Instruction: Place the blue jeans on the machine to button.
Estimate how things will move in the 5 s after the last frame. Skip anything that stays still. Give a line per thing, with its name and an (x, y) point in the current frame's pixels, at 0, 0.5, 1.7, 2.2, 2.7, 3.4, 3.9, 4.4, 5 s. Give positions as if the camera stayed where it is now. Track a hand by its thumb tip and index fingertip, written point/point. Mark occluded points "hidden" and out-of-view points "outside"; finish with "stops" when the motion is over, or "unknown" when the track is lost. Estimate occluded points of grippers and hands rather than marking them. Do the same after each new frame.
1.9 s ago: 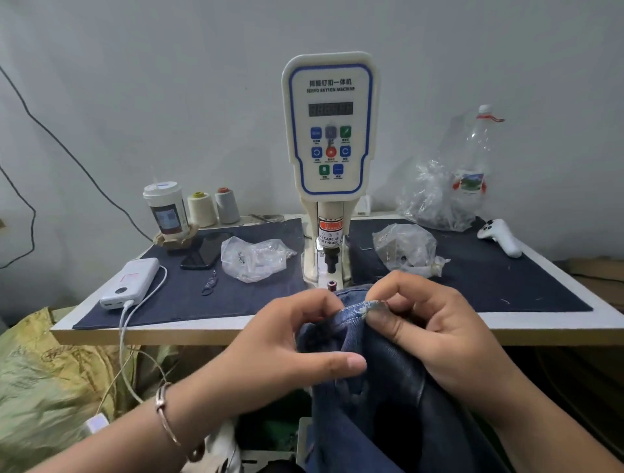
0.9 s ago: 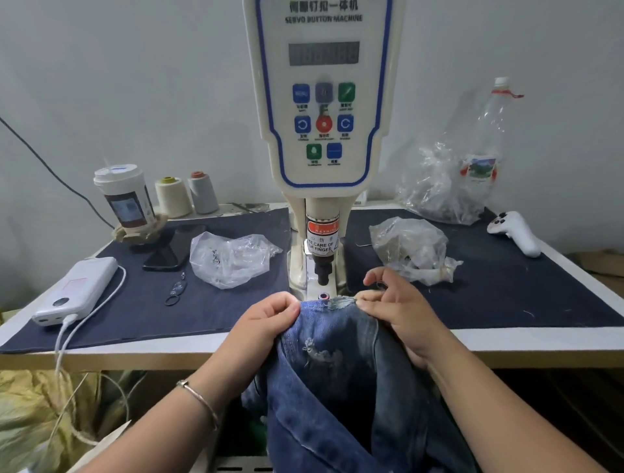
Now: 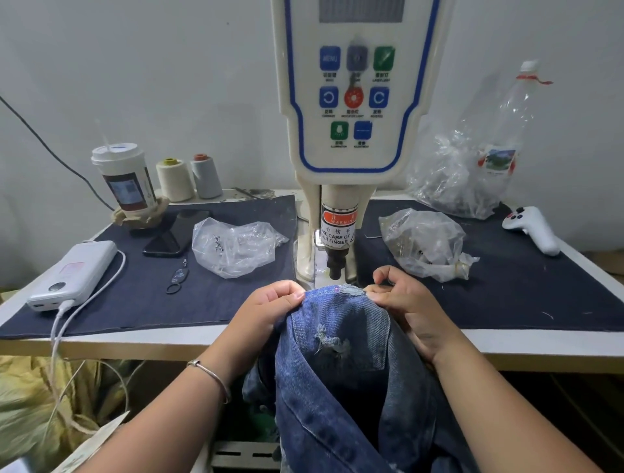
blue jeans: (351, 385) (350, 384) (355, 397) outside outside outside outside outside outside
left hand: (306, 294)/(303, 310) (306, 295)/(306, 308) (307, 306)/(303, 315) (336, 401)/(352, 429) (332, 392)/(348, 363) (106, 375)/(145, 324) (78, 399)/(117, 349) (148, 390)/(199, 375) outside/(352, 459)
right hand: (365, 295)/(374, 282) (367, 297)/(376, 281) (373, 303)/(384, 290) (289, 415)/(288, 419) (497, 413)/(470, 372) outside/(326, 454) outside outside outside

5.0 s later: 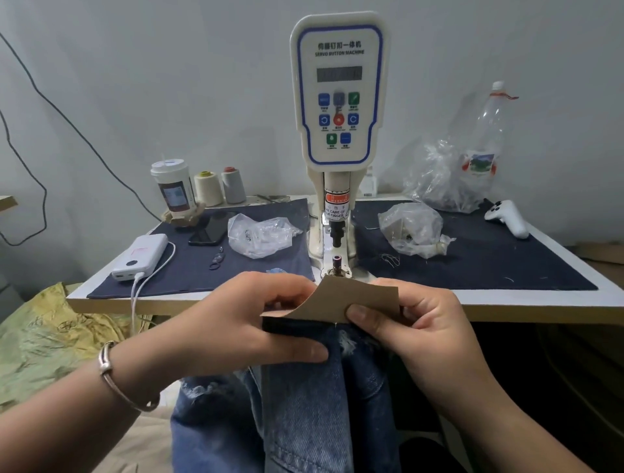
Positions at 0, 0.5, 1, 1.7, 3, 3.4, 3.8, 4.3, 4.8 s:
blue jeans: (297, 405) (286, 414) (322, 398) (314, 401) outside outside outside outside outside
left hand: (324, 351)/(337, 305) (320, 364)/(336, 305) (284, 272)/(305, 275) (357, 239)/(348, 262) unknown
right hand: (351, 310)/(341, 303) (337, 356)/(328, 327) (357, 330)/(358, 342) (369, 355)/(339, 320) (157, 35)/(142, 26) outside outside outside (465, 341)/(452, 331)

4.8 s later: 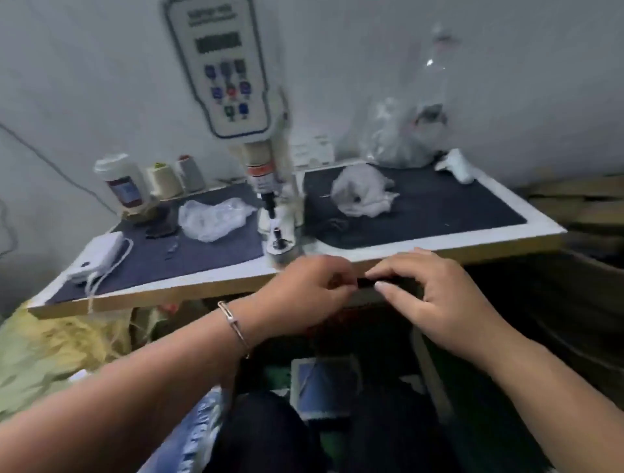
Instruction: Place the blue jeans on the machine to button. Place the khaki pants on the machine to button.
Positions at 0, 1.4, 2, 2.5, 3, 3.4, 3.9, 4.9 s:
khaki pants: hidden outside outside outside (405, 268) (272, 280) (281, 280) (255, 283)
left hand: (353, 287)/(353, 291) outside outside outside (291, 194)/(297, 206) (199, 240)/(205, 249) (213, 245)/(198, 251) (201, 250)/(191, 263)
right hand: (373, 288)/(363, 280) outside outside outside (536, 294)/(530, 280) (365, 212)/(353, 218) (358, 217)/(346, 217) (358, 199)/(356, 202)

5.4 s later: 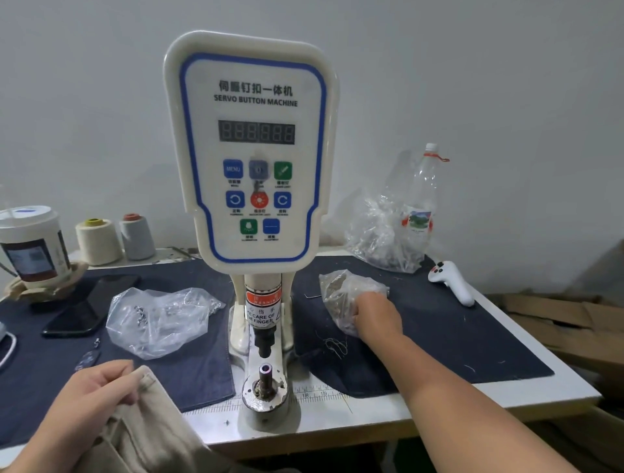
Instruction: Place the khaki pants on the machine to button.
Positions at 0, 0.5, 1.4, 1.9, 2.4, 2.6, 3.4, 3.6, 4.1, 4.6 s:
khaki pants: (156, 439) (156, 439) (159, 439) (156, 439) (166, 454) (169, 465) outside outside outside (146, 469)
small metal button cap: hidden hidden hidden hidden (349, 317) (290, 346) (268, 358) (266, 357) hidden hidden
left hand: (145, 370)/(118, 401) (149, 378)/(123, 400) (154, 376)/(125, 399) (148, 376)/(126, 400) (149, 376)/(129, 401) (150, 374)/(130, 403) (148, 380)/(127, 401) (143, 385)/(128, 399) (144, 383)/(123, 400) (153, 369)/(121, 393)
right hand: (358, 319)/(365, 314) (359, 313)/(357, 311) (362, 312)/(357, 306) (363, 311)/(355, 306) (348, 311)/(344, 324) (288, 349)/(288, 355) (268, 359)/(264, 364) (272, 361)/(277, 369) (271, 375)/(256, 370) (155, 313)/(143, 315)

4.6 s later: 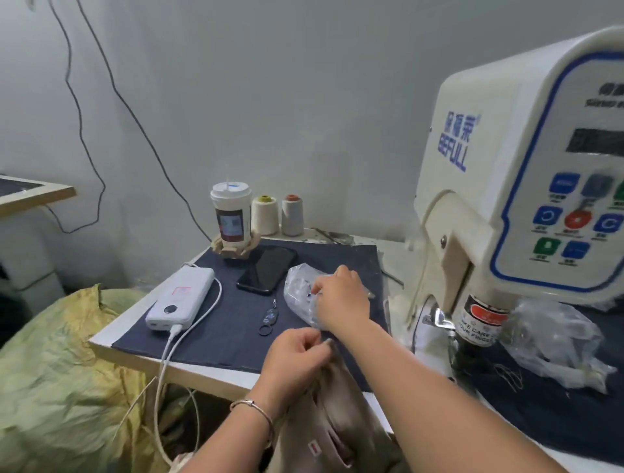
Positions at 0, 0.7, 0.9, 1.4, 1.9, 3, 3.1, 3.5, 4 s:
khaki pants: (331, 429) (324, 410) (323, 412) (325, 412) (326, 414) (326, 423) (326, 424) (324, 454) (353, 462)
right hand: (325, 291)/(313, 289) (317, 282)/(315, 281) (316, 283)/(313, 280) (316, 285)/(309, 285) (315, 287)/(308, 284) (310, 278)/(314, 280) (312, 279)/(317, 282) (349, 372)/(357, 373) (552, 407)/(566, 410)

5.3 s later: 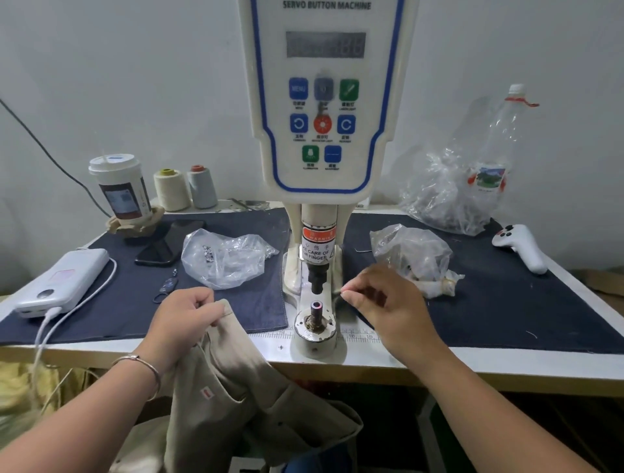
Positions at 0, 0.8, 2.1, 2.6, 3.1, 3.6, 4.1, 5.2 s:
khaki pants: (244, 400) (238, 402) outside outside outside (324, 386) (313, 389) (315, 387)
small metal rivet tack: (339, 292) (314, 300) hidden hidden hidden hidden hidden hidden
left hand: (221, 308)/(202, 320) (219, 309)/(200, 319) (219, 336)/(192, 335) (302, 427)/(298, 430) (308, 421)/(295, 413) (299, 301)/(286, 324) (287, 300)/(279, 323) (284, 304)/(278, 325)
right hand: (344, 293)/(346, 296) (316, 303)/(319, 303) outside (320, 394)/(326, 406) (353, 372)/(351, 354) (349, 299)/(354, 288) (346, 310)/(357, 302) (347, 306)/(358, 302)

